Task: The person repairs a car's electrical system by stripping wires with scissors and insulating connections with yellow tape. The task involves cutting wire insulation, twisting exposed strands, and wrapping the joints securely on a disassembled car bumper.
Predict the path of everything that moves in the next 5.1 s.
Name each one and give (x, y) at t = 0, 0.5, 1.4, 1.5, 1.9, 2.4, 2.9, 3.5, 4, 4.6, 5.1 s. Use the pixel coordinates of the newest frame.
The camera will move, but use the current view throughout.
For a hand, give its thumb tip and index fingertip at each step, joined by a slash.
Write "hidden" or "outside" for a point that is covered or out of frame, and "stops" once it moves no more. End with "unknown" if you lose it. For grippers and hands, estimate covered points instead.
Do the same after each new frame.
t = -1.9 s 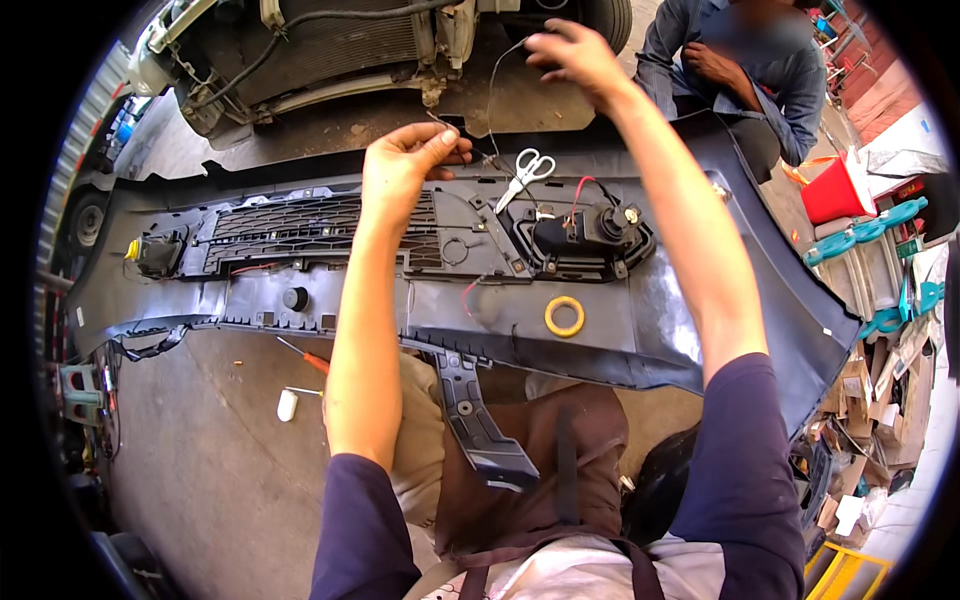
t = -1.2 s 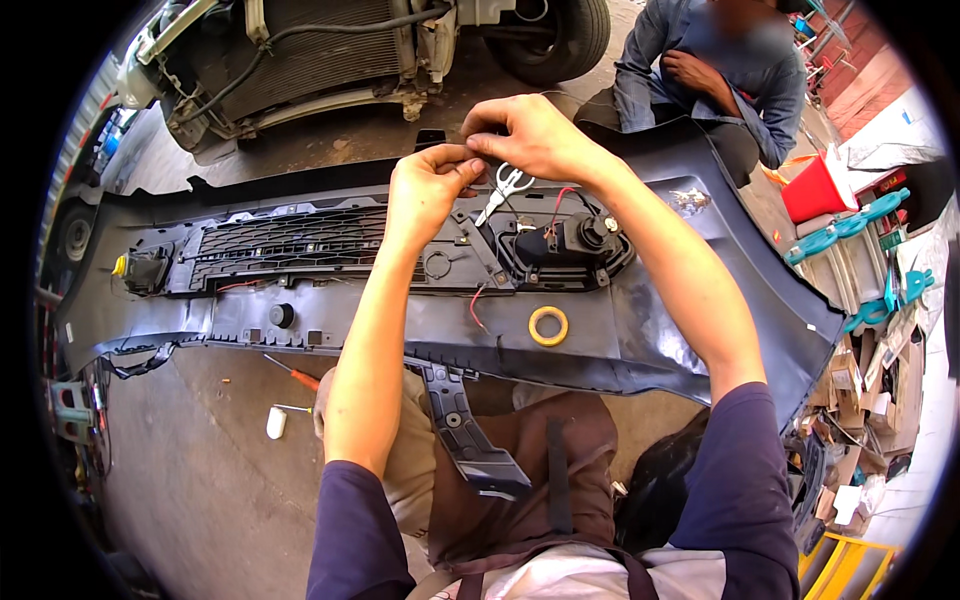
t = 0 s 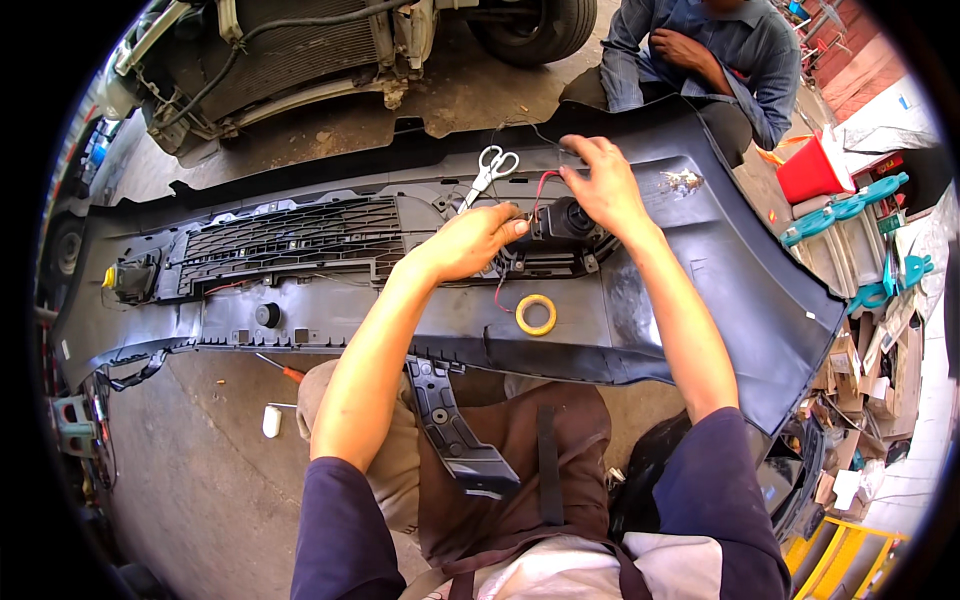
white-handled scissors: (486, 175) (486, 175) (487, 177) (484, 184) (477, 187) (517, 94) (531, 184) (530, 192) (524, 197) (516, 194) (462, 169)
thin black wire: (537, 135) (550, 132) (463, 143) (456, 144) (437, 146) (440, 157) (503, 139) (486, 131) (488, 128) (509, 136) (450, 153)
left hand: (525, 223)/(518, 218) (516, 220)/(523, 208) (443, 152)/(456, 152) (444, 151)/(458, 151) (422, 171)/(436, 166) (422, 155)/(432, 150) (484, 160)/(490, 152) (460, 146)/(469, 136) (464, 146)/(472, 137) (486, 162)/(489, 159) (429, 153)/(437, 149)
right hand: (567, 164)/(568, 144) (548, 209)/(538, 191) (482, 143)/(468, 139) (482, 153)/(466, 150) (491, 173)/(493, 173) (509, 100)/(518, 101) (547, 189)/(526, 169) (548, 221)/(526, 175) (504, 225)/(514, 177) (502, 223)/(509, 180) (450, 191)/(448, 159)

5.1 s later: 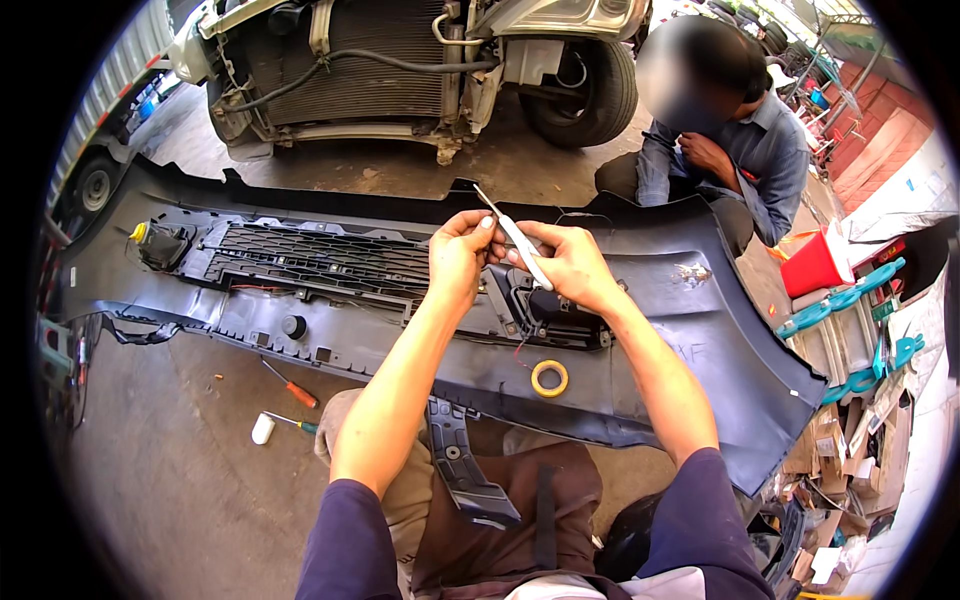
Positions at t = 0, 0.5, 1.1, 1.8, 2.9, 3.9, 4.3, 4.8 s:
white-handled scissors: (514, 237) (543, 260) (550, 266) (554, 262) (582, 279) (566, 282) (578, 283) (586, 283)
thin black wire: (507, 220) (555, 222) (557, 222) (559, 222) (577, 227) stops
left hand: (490, 217)/(496, 215) (520, 222)/(526, 214) (536, 235)/(536, 233) (537, 231)/(539, 235) (552, 247)/(549, 256) (556, 249)/(546, 248) (555, 250)/(551, 249) (557, 253)/(555, 251)
right hand: (507, 254)/(507, 226) (531, 285)/(550, 246) (549, 289)/(562, 254) (544, 288)/(559, 245) (585, 292)/(555, 290) (554, 304)/(568, 276) (573, 296)/(557, 292) (589, 295)/(563, 294)

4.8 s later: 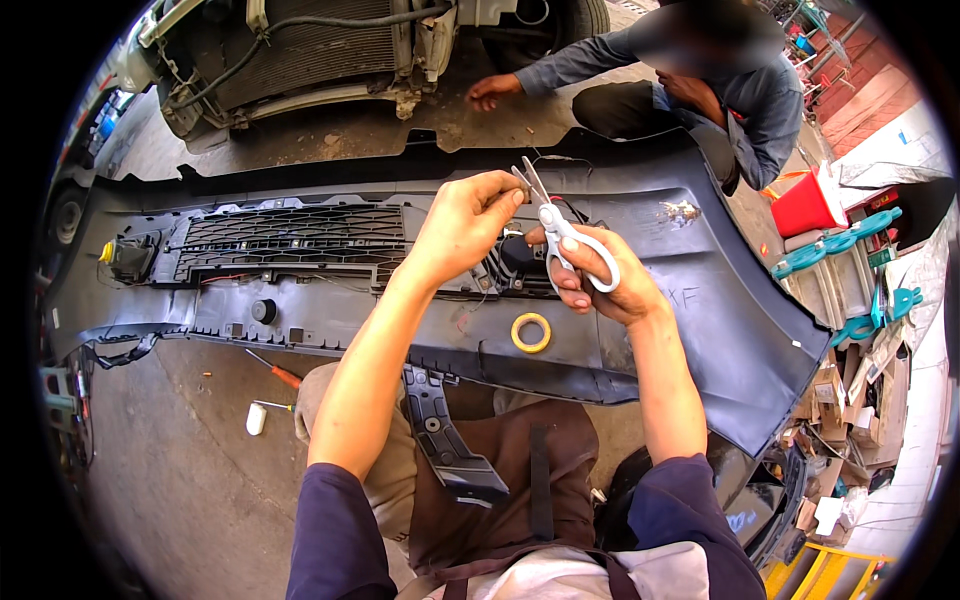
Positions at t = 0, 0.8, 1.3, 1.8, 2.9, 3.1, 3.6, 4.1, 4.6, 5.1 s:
white-handled scissors: (557, 228) (560, 455) (555, 435) (523, 442) (620, 304) (610, 193) (601, 166) (543, 234) (540, 237) (520, 218)
thin black wire: (540, 160) (536, 165) (541, 159) (521, 158) (496, 130) (515, 125) (561, 174) (517, 190) (522, 195) (526, 160)
left hand: (521, 196)/(520, 195) (498, 163)/(498, 169) (310, 119)/(332, 106) (500, 160)/(496, 167) (509, 175)/(486, 146) (517, 188)/(496, 151) (560, 204)/(559, 174) (507, 198)/(510, 187) (505, 205)/(508, 196) (476, 174)/(483, 175)
right hand: (560, 241)/(532, 242) (561, 487)/(548, 435) (547, 467)/(541, 421) (516, 476)/(507, 429) (595, 316)/(603, 290) (587, 207)/(611, 185) (563, 176)/(570, 156) (527, 258)/(545, 226) (528, 262)/(542, 232) (509, 242)/(519, 219)

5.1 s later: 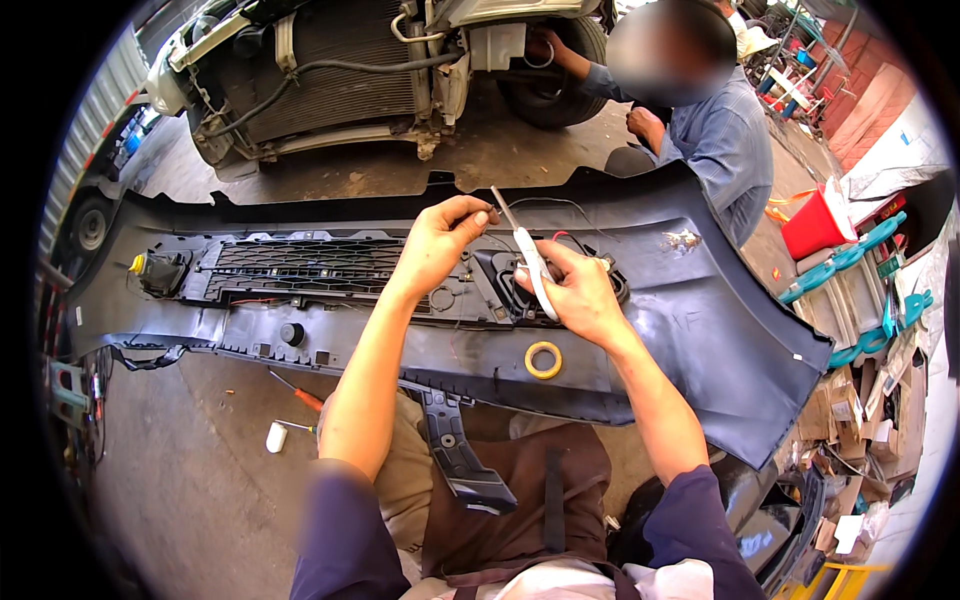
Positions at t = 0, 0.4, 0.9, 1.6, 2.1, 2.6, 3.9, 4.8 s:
white-handled scissors: (528, 252) (528, 254) (533, 254) (535, 253) (538, 266) (555, 268) (554, 272) (569, 285)
thin black wire: (531, 199) (538, 204) (543, 206) (526, 227) (532, 232) (543, 236) (543, 233) (564, 237)
left hand: (488, 213)/(495, 214) (500, 221)/(501, 216) (507, 226)/(508, 227) (506, 218)/(513, 222) (516, 225)/(513, 233) (522, 229)/(512, 241) (532, 239)/(531, 239) (543, 249)/(547, 250)
right hand: (518, 273)/(527, 253) (516, 280)/(533, 251) (527, 278)/(545, 253) (526, 278)/(543, 251) (524, 286)/(527, 272) (557, 284)/(538, 294) (540, 293)/(546, 284) (593, 284)/(547, 301)

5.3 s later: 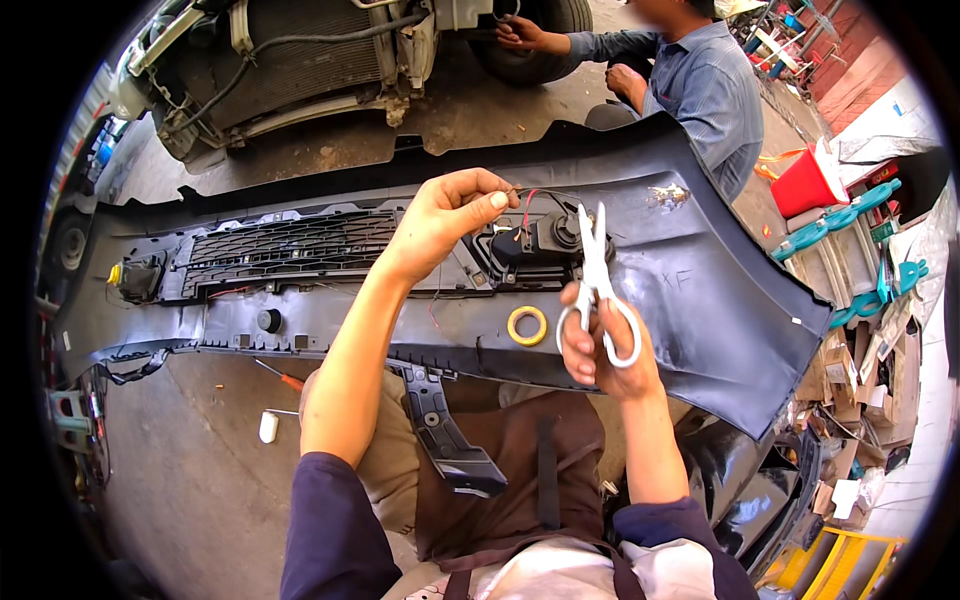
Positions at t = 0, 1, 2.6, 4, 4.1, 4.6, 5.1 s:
white-handled scissors: (595, 280) (621, 465) hidden hidden hidden hidden hidden
thin black wire: (533, 190) (515, 190) (499, 147) (491, 141) (491, 141) (485, 145) (479, 141)
red and black lamp lead: (530, 199) (530, 199) (523, 204) (538, 228) (539, 230) (531, 228) (530, 230)
left hand: (507, 197)/(513, 198) (478, 176)/(493, 200) (500, 203)/(506, 191) (531, 204)/(534, 194) (532, 204)/(534, 195) (533, 206)/(529, 201) (531, 214)/(526, 210)
right hand: (608, 296)/(564, 300) (615, 473)/(612, 468) (537, 212)/(527, 197) (534, 215)/(533, 210) (533, 216)/(532, 210) (541, 212)/(541, 198) (553, 216)/(539, 197)

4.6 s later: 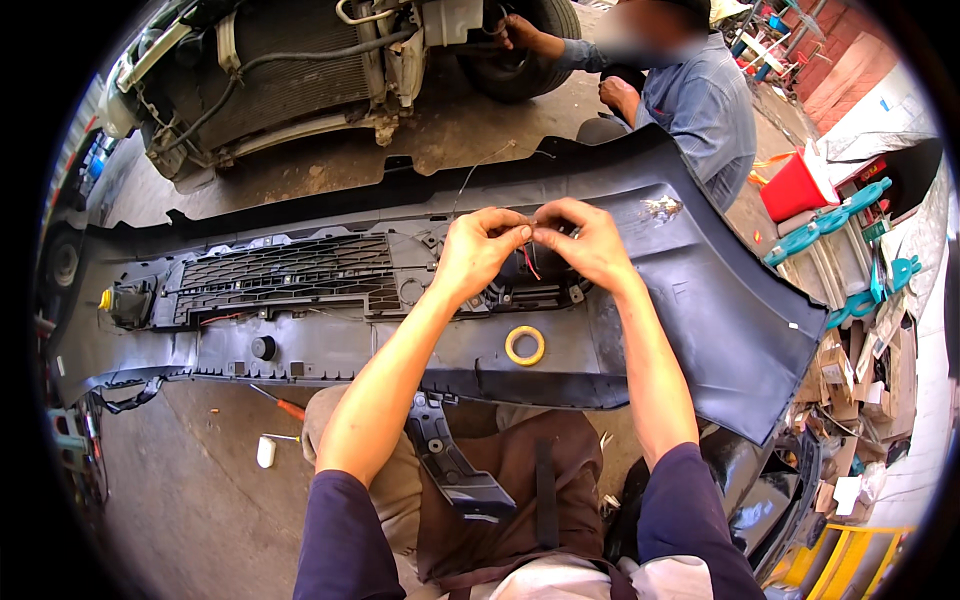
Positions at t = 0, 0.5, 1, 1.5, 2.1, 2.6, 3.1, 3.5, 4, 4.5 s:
right hand: (536, 236)/(536, 221) (548, 240)/(534, 222) (549, 246)/(545, 251) (552, 250)/(543, 236) (546, 238)/(540, 249) (550, 250)/(547, 236) (544, 242)/(539, 251) (554, 255)/(542, 240) (548, 239)/(546, 247) (544, 244)/(541, 231)

